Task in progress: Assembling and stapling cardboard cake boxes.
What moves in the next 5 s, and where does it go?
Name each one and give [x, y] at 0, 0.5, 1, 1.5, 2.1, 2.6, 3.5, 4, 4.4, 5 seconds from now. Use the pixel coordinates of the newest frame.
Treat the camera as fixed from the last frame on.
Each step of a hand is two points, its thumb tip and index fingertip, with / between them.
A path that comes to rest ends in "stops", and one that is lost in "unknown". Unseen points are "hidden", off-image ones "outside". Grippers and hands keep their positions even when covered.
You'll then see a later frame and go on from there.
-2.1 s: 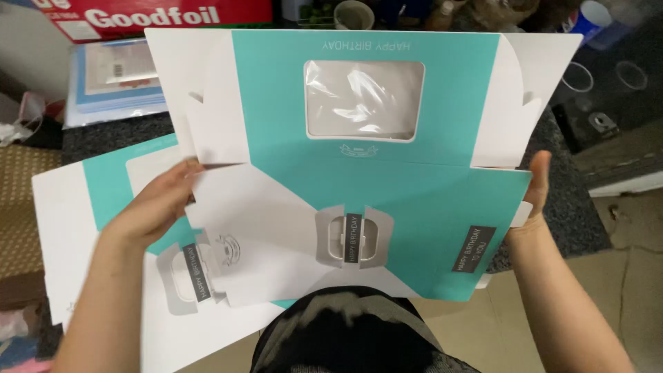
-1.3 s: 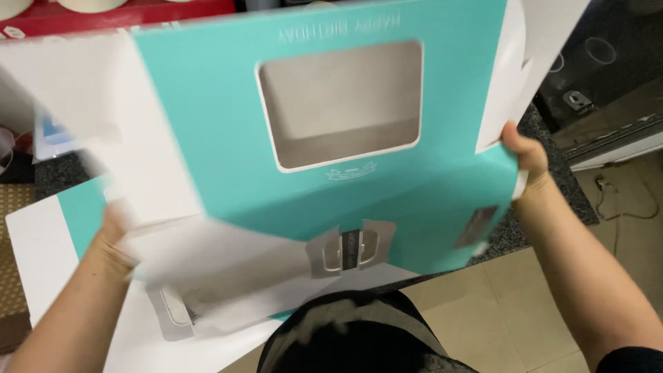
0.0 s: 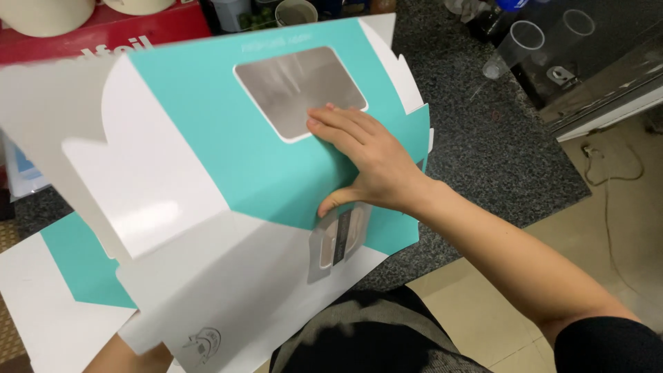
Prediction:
teal and white cardboard cake box: [264, 192] [280, 200] [276, 214] [263, 222] [271, 213] [273, 217] [245, 229] [246, 244] [262, 239] [232, 151]
left hand: [244, 192]/[259, 193] [253, 200]/[266, 200] [223, 184]/[237, 186] [134, 257]/[152, 254] [250, 251]/[236, 220] [240, 246]/[237, 227] [180, 263]/[182, 250] [233, 259]/[224, 237] [259, 230]/[249, 216] [135, 271]/[163, 225]
right hand: [323, 218]/[309, 123] [314, 205]/[312, 181] [294, 231]/[287, 204] [282, 231]/[274, 215] [272, 234]/[265, 216] [276, 229]/[271, 220] [326, 214]/[327, 158] [300, 224]/[352, 204] [275, 220]/[329, 199] [369, 60]/[399, 96]

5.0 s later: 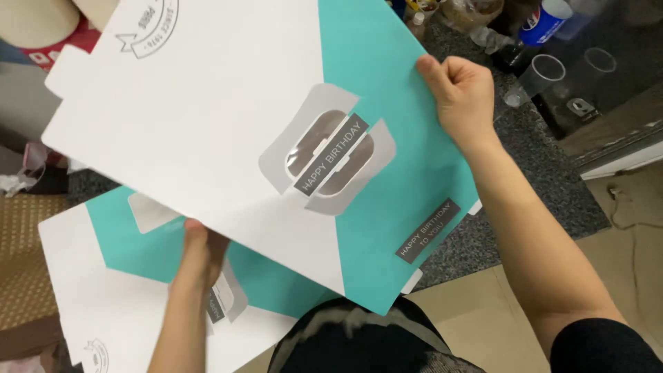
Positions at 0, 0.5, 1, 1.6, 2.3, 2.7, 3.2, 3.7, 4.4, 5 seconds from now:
teal and white cardboard cake box: [290, 130] [342, 116] [369, 158] [361, 172] [375, 187] [376, 196] [373, 189] [367, 189] [370, 188] [377, 183]
left hand: [191, 225]/[212, 195] [245, 143]/[270, 128] [253, 135]/[308, 137] [321, 155]/[306, 127] [344, 187]/[307, 162] [347, 204]/[312, 176] [309, 198]/[286, 179] [313, 201]/[307, 179] [322, 202]/[313, 180] [330, 194]/[319, 171]
right hand: [424, 61]/[446, 96] [448, 48]/[453, 87] [435, 123]/[443, 147] [439, 153]/[445, 177] [466, 168]/[471, 189] [454, 178]/[470, 184] [459, 191]/[467, 191] [457, 198]/[468, 198] [459, 153]/[459, 163] [454, 131]/[456, 142]

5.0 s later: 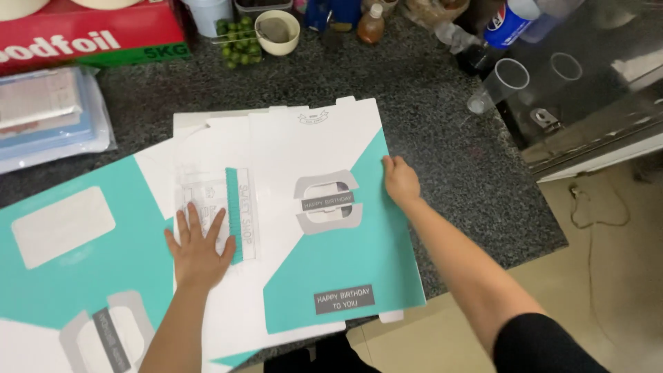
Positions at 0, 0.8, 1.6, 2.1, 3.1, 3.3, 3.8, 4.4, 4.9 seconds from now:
teal and white cardboard cake box: [295, 220] [240, 177] [207, 168] [196, 194] [200, 260] [196, 283] [244, 225] [244, 219] [231, 228]
left hand: [233, 239]/[221, 210] [86, 208]/[104, 194] outside outside outside outside [150, 337]/[167, 309] [151, 351]/[162, 356] [177, 364]/[131, 309]
right hand: [386, 157]/[391, 167] [491, 65]/[426, 67] outside/[343, 15] outside [380, 86]/[368, 42] [358, 172]/[365, 121] [333, 274]/[326, 246] [363, 268]/[362, 253] [338, 290]/[342, 234]

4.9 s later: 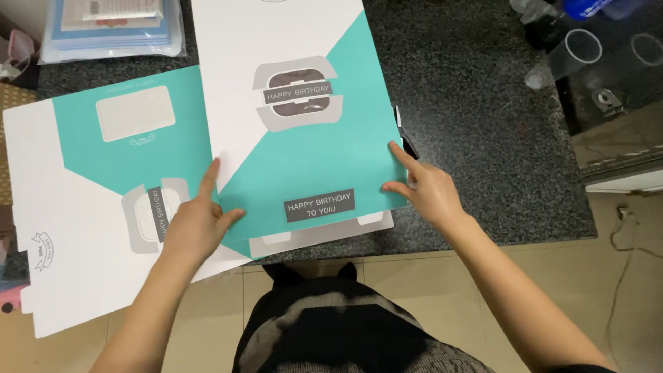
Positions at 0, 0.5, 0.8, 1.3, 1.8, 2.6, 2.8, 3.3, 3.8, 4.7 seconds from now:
teal and white cardboard cake box: [304, 114] [307, 115] [311, 112] [312, 113] [304, 112] [302, 111] [309, 107] [314, 94] [332, 95] [321, 74]
left hand: [242, 215]/[214, 164] [272, 208]/[273, 176] [265, 198]/[277, 175] [297, 185]/[309, 164] [243, 194]/[249, 168] [209, 216]/[202, 170] [221, 197]/[175, 139] [231, 165]/[218, 157] [242, 151]/[226, 156] [304, 194]/[286, 147]
right hand: [384, 194]/[396, 149] [369, 186]/[376, 162] [378, 178]/[383, 164] [341, 173]/[334, 161] [380, 165]/[374, 147] [408, 180]/[392, 144] [403, 161]/[422, 87] [426, 135]/[431, 120] [404, 169]/[415, 168] [352, 197]/[369, 176]

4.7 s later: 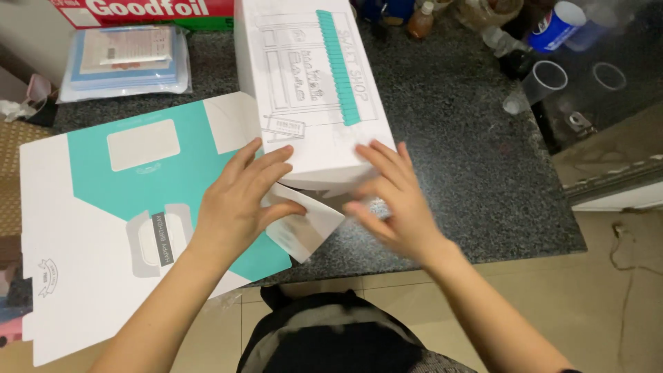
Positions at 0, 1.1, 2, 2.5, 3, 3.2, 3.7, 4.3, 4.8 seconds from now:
teal and white cardboard cake box: [314, 104] [345, 130] [339, 132] [334, 130] [383, 118] [390, 93] [343, 122] [297, 120] [288, 121]
left hand: [301, 211]/[283, 168] [296, 218]/[266, 205] [295, 219]/[281, 181] [280, 207]/[263, 182] [261, 194]/[263, 139] [308, 175]/[294, 99] [382, 82]/outside [375, 181]/[399, 160] [201, 246]/[195, 213]
right hand: [345, 212]/[361, 193] [359, 195]/[369, 131] [404, 204]/[410, 175] [404, 196]/[437, 157] [466, 152]/[471, 131] [485, 120]/[491, 102] [302, 277]/[293, 240] [309, 253]/[293, 227] [292, 218]/[261, 187]

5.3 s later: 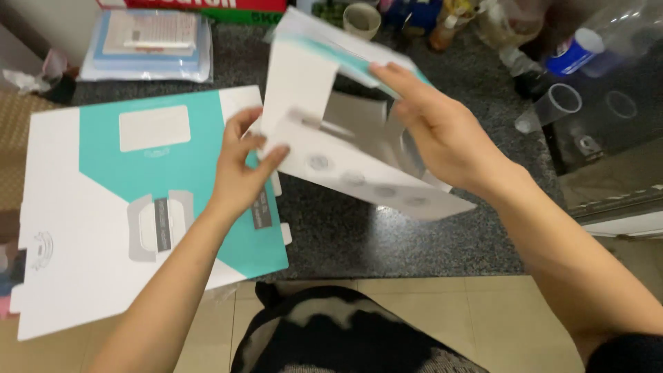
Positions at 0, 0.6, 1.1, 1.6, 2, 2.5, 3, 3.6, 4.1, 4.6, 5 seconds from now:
teal and white cardboard cake box: [357, 119] [364, 108] [362, 121] [360, 122] [362, 123] [363, 119] [358, 115] [357, 112] [351, 109] [342, 113] [345, 114]
left hand: [287, 153]/[276, 151] [357, 175]/[349, 155] [369, 167]/[356, 152] [368, 169]/[354, 160] [371, 166]/[362, 160] [373, 165]/[362, 160] [372, 164]/[366, 158] [371, 162]/[372, 158] [299, 133]/[281, 99] [315, 221]/[322, 217] [313, 213]/[328, 209]
right hand: [401, 119]/[380, 111] [379, 210]/[396, 195] [363, 186]/[423, 144] [368, 179]/[419, 146] [363, 176]/[422, 148] [368, 175]/[416, 140] [374, 167]/[412, 145] [372, 158]/[412, 144] [339, 210]/[385, 170] [338, 193]/[409, 159] [344, 173]/[412, 136]

